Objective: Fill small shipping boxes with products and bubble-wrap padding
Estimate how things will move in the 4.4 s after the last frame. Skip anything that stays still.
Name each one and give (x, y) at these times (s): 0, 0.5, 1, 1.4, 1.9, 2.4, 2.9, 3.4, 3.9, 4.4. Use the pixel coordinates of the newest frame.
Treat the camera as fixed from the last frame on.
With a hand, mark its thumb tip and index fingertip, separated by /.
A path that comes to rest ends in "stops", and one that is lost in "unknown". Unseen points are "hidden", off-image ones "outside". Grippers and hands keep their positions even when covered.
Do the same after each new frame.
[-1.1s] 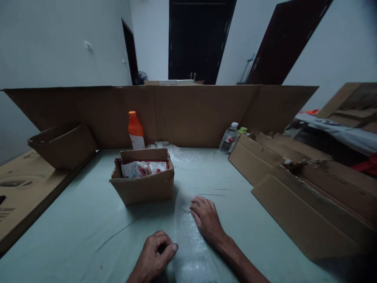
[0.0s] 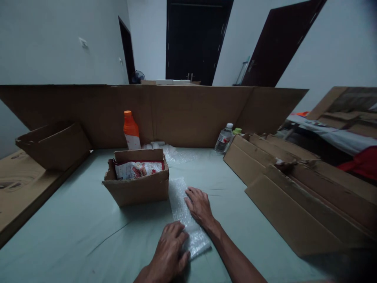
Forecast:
strip of clear bubble wrap: (188, 220) (187, 226) (194, 233) stops
left hand: (184, 253)/(190, 241) outside (190, 278)/(193, 248) (181, 274)/(189, 260) (172, 266)/(182, 262) (174, 267)/(183, 258) (169, 261)/(176, 253) stops

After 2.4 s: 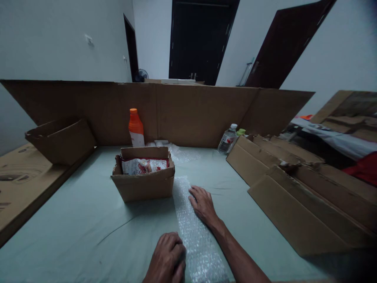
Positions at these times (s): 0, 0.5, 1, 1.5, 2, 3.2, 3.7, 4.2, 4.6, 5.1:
small open cardboard box with snack packets: (144, 175) (144, 175) (144, 175) (144, 175) (144, 175) (144, 175) (144, 175) (145, 171) (156, 160) (155, 161)
left hand: (178, 261)/(187, 253) (173, 256)/(180, 249) (172, 256)/(180, 250) (171, 255)/(180, 251) (172, 255)/(180, 249) (158, 228)/(160, 218) (132, 210)/(127, 200) (129, 189)/(123, 181) (141, 176)/(137, 168) (143, 225)/(141, 211)
right hand: (191, 196)/(187, 191) (191, 196)/(187, 191) (191, 196)/(187, 191) (191, 196)/(188, 191) (191, 196)/(188, 191) (191, 197)/(188, 192) (189, 195)/(186, 189) (170, 187)/(168, 174) (176, 174)/(174, 166) (188, 225)/(183, 217)

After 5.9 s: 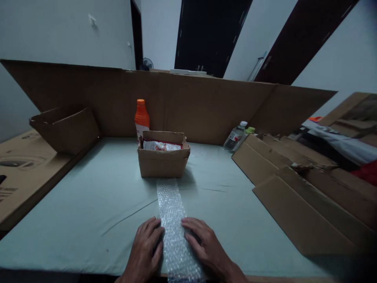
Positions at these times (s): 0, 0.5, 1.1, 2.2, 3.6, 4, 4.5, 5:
strip of clear bubble wrap: (174, 228) (178, 235) (176, 238) (175, 223) (176, 223) (175, 222) (175, 223) (174, 231)
left hand: (158, 240)/(166, 230) (164, 250)/(173, 241) (153, 277)/(173, 261) (162, 249)/(165, 232) (163, 253)/(172, 241) (166, 248)/(171, 233) (167, 241)/(171, 232) (165, 249)/(170, 237)
right hand: (187, 235)/(180, 227) (200, 277)/(191, 273) outside/(190, 282) (187, 244)/(185, 231) (187, 253)/(182, 246) (186, 250)/(178, 240) stops

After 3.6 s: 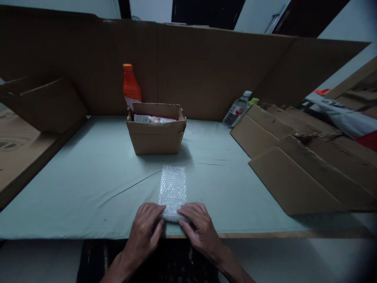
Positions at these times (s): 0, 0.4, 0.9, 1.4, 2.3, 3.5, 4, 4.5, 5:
strip of clear bubble wrap: (173, 194) (172, 193) (171, 194) (170, 200) (172, 195) (171, 195) (168, 200) (166, 202) (170, 205)
left hand: (159, 219)/(168, 209) (163, 215)/(167, 202) (164, 209)/(167, 202) (162, 216)/(166, 206) (165, 203)/(166, 197) (158, 202)/(148, 186) (162, 199)/(154, 186) (168, 199)/(157, 183) (177, 210)/(167, 190)
right hand: (182, 218)/(177, 212) (181, 215)/(174, 208) (182, 215)/(176, 204) (180, 216)/(175, 206) (183, 207)/(179, 195) (180, 203)/(177, 194) (176, 209)/(173, 201) (173, 216)/(172, 197) (179, 213)/(176, 196)

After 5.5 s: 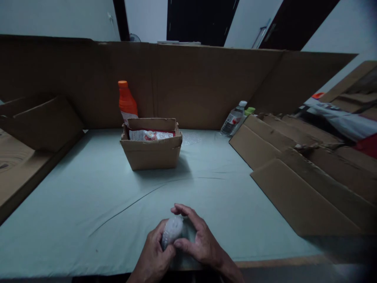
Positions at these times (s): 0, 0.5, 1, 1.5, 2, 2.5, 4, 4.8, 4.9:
strip of clear bubble wrap: (173, 230) (170, 226) (161, 219) (162, 216) (170, 201) (169, 204) (166, 216) (165, 212) (169, 208)
left hand: (178, 239)/(181, 227) (172, 240)/(174, 225) (165, 229)/(167, 222) (164, 227)/(166, 214) (157, 211)/(157, 202) (157, 208)/(158, 201) (167, 223)/(165, 216) (162, 218)/(161, 208) (155, 208)/(152, 199)
right hand: (175, 240)/(174, 208) (174, 222)/(171, 207) (162, 220)/(156, 198) (164, 212)/(161, 200) (174, 190)/(174, 187) (174, 193)/(173, 190) (170, 211)/(166, 200) (170, 207)/(167, 199) (174, 200)/(172, 194)

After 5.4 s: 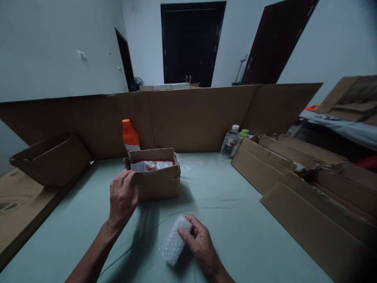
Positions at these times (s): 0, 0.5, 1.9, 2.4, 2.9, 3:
small open cardboard box with snack packets: (153, 175) (154, 177) (153, 175) (160, 205) (153, 202) (164, 199)
strip of clear bubble wrap: (176, 240) (193, 209) hidden (161, 202) stops
left hand: (134, 182)/(135, 171) (135, 196)/(141, 194) (136, 188)/(134, 179) (133, 222)/(132, 210) (134, 220)/(129, 212) (147, 211)/(141, 203)
right hand: (178, 227)/(178, 223) (200, 200)/(201, 192) (173, 186)/(173, 172) (195, 241)/(194, 213) (185, 241)/(194, 189) (193, 236)/(204, 189)

